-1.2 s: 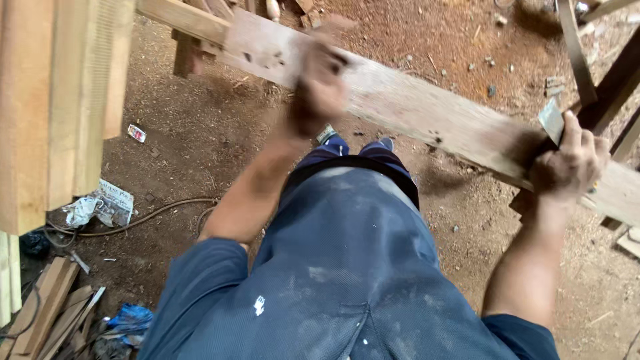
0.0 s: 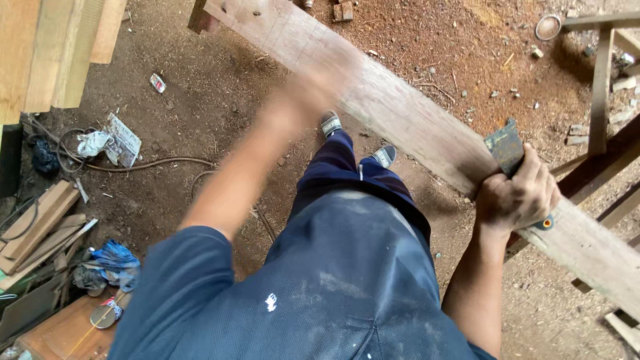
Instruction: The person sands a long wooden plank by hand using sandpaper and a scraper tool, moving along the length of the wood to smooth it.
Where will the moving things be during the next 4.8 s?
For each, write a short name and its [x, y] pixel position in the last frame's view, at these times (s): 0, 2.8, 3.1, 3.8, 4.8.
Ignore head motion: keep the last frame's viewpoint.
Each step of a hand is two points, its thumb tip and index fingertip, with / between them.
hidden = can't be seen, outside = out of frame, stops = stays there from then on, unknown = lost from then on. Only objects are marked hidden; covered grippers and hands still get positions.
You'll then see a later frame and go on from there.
metal scraper with black and orange handle: [518, 172] [528, 171] [534, 168] [544, 155] [536, 165]
folded dark sandpaper: [325, 72] [221, 30] [233, 36] [254, 46] [323, 60]
left hand: [341, 76]/[353, 59] [219, 25]/outside unknown
right hand: [525, 177]/[529, 149] [529, 152]/[531, 155] [532, 151]/[537, 151] [546, 138]/[548, 139] [537, 171]/[542, 148]

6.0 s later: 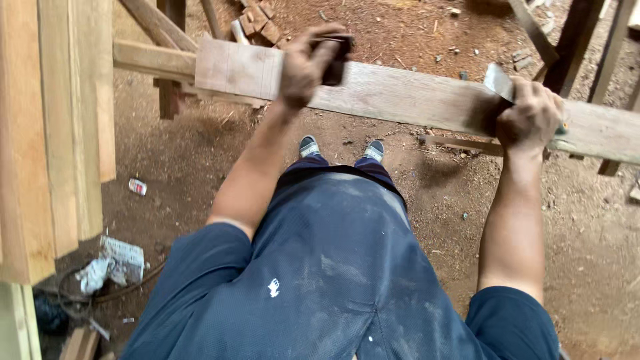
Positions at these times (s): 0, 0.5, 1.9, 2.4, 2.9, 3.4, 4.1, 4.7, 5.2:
metal scraper with black and orange handle: [518, 96] hidden [359, 39] [340, 24] [404, 62] [362, 6] [429, 51] [429, 47] [439, 45]
folded dark sandpaper: [333, 58] [380, 69] [520, 106] [502, 90] [509, 101] [492, 88] [616, 138] [597, 134] [537, 125]
left hand: [329, 46]/[336, 33] [376, 58]/[387, 53] [371, 25]/[366, 23] [341, 19]/[347, 14] [406, 56]/[411, 51] [353, 15]/outside [453, 69]/[428, 44] [454, 64]/[432, 38] [461, 73]/[439, 45]
right hand: [527, 97]/[519, 82] [394, 57]/[420, 31] [495, 81]/[529, 61] [466, 91]/[506, 74] [474, 102]/[513, 83] [449, 109]/[474, 79] [581, 127]/outside [583, 116]/[639, 123] [546, 117]/[569, 135]

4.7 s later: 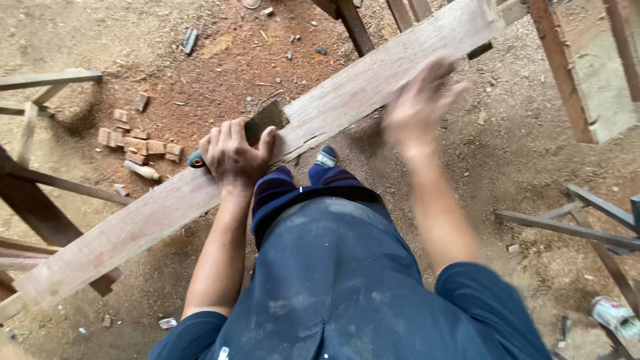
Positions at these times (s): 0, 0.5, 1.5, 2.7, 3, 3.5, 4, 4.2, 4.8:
metal scraper with black and orange handle: [245, 132] [248, 127] [256, 139] [255, 143] [248, 140] [246, 143] [224, 153] [224, 154] [231, 157]
folded dark sandpaper: [428, 76] [392, 92] [403, 90] [356, 95] [355, 75] [367, 94] [428, 17] [443, 48] [474, 59]
left hand: [273, 126]/[244, 122] [282, 130]/[251, 123] [292, 147]/[254, 133] [291, 146]/[254, 135] [283, 141]/[250, 132] [295, 139]/[259, 112] [307, 140]/[267, 105] [310, 143]/[266, 109] [317, 142]/[268, 120]
right hand: [404, 73]/[449, 44] [390, 84]/[424, 76] [423, 56]/[453, 53] [370, 86]/[377, 65] [379, 59]/[394, 30] [362, 90]/[379, 47] [400, 36]/outside [421, 55]/[461, 17] [473, 38]/[459, 38]

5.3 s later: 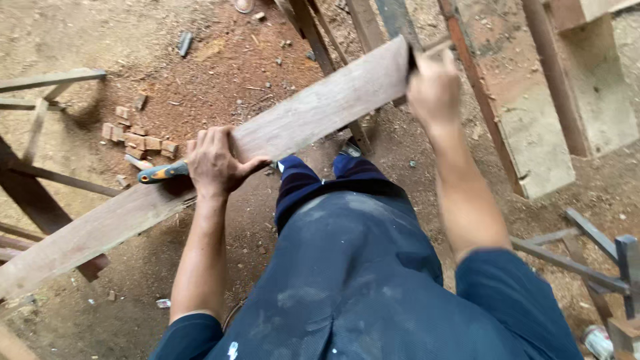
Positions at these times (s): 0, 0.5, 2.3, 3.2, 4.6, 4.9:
metal scraper with black and orange handle: [187, 168] [186, 168] [170, 176] [170, 163] [169, 160] [170, 166]
folded dark sandpaper: [413, 60] [403, 58] [340, 105] [214, 181] [362, 141] [438, 114]
left hand: [272, 159]/[229, 132] [270, 160]/[227, 135] [179, 189]/[169, 190] [174, 184]/[166, 186] [175, 171]/[168, 186] [178, 178]/[170, 190]
right hand: [414, 58]/[405, 59] [401, 53]/[401, 50] [321, 104]/[322, 81] [222, 186]/[213, 176] [364, 147]/[382, 121] [434, 106]/[457, 82]

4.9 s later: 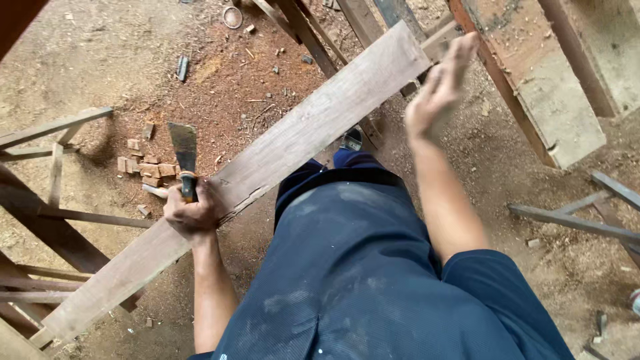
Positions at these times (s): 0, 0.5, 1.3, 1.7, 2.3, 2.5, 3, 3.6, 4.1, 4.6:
metal scraper with black and orange handle: [187, 168] [179, 165] [187, 163] [185, 165] [204, 164] [198, 166] [197, 165] [139, 205] [148, 203] [157, 204]
folded dark sandpaper: [447, 66] [364, 68] [379, 82] [361, 77] [386, 53] [294, 143] [266, 153] [287, 150] [262, 181] [256, 182]
left hand: [197, 178]/[190, 193] [187, 171]/[184, 185] [199, 169]/[192, 187] [195, 175]/[191, 193] [210, 176]/[199, 182] [208, 178]/[196, 185] [208, 178]/[199, 184] [151, 213]/[152, 225] [155, 214]/[151, 224] [163, 215]/[156, 224]
right hand: [441, 57]/[462, 28] [364, 65]/[362, 51] [381, 82]/[361, 70] [359, 96]/[342, 88] [363, 79]/[362, 54] [308, 143]/[288, 132] [268, 191]/[255, 148] [272, 184]/[267, 149] [254, 221]/[250, 182] [247, 228]/[238, 186]

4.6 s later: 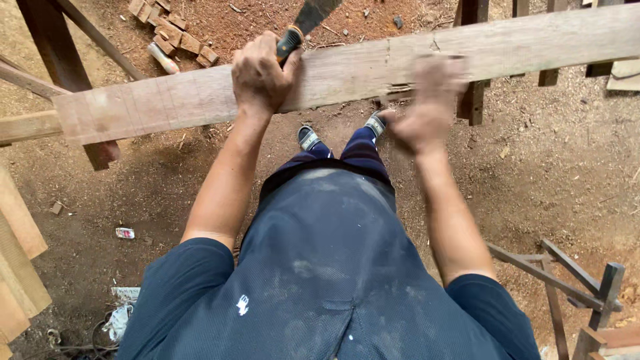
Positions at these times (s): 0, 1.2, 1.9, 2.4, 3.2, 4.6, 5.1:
metal scraper with black and orange handle: [298, 28] [268, 15] [281, 20] [281, 17] [512, 11] outside outside
folded dark sandpaper: [440, 70] [298, 71] [355, 63] [334, 69] [317, 66] [316, 45] [197, 79]
left hand: [296, 46]/[277, 52] [274, 40]/[267, 48] [285, 44]/[278, 55] [286, 43]/[281, 51] [387, 87]/[364, 35] [340, 67]/[307, 22] [247, 68]/[192, 52]
right hand: [376, 117]/[412, 64] [288, 133]/[305, 78] [327, 117]/[348, 65] [304, 132]/[314, 75] outside outside outside

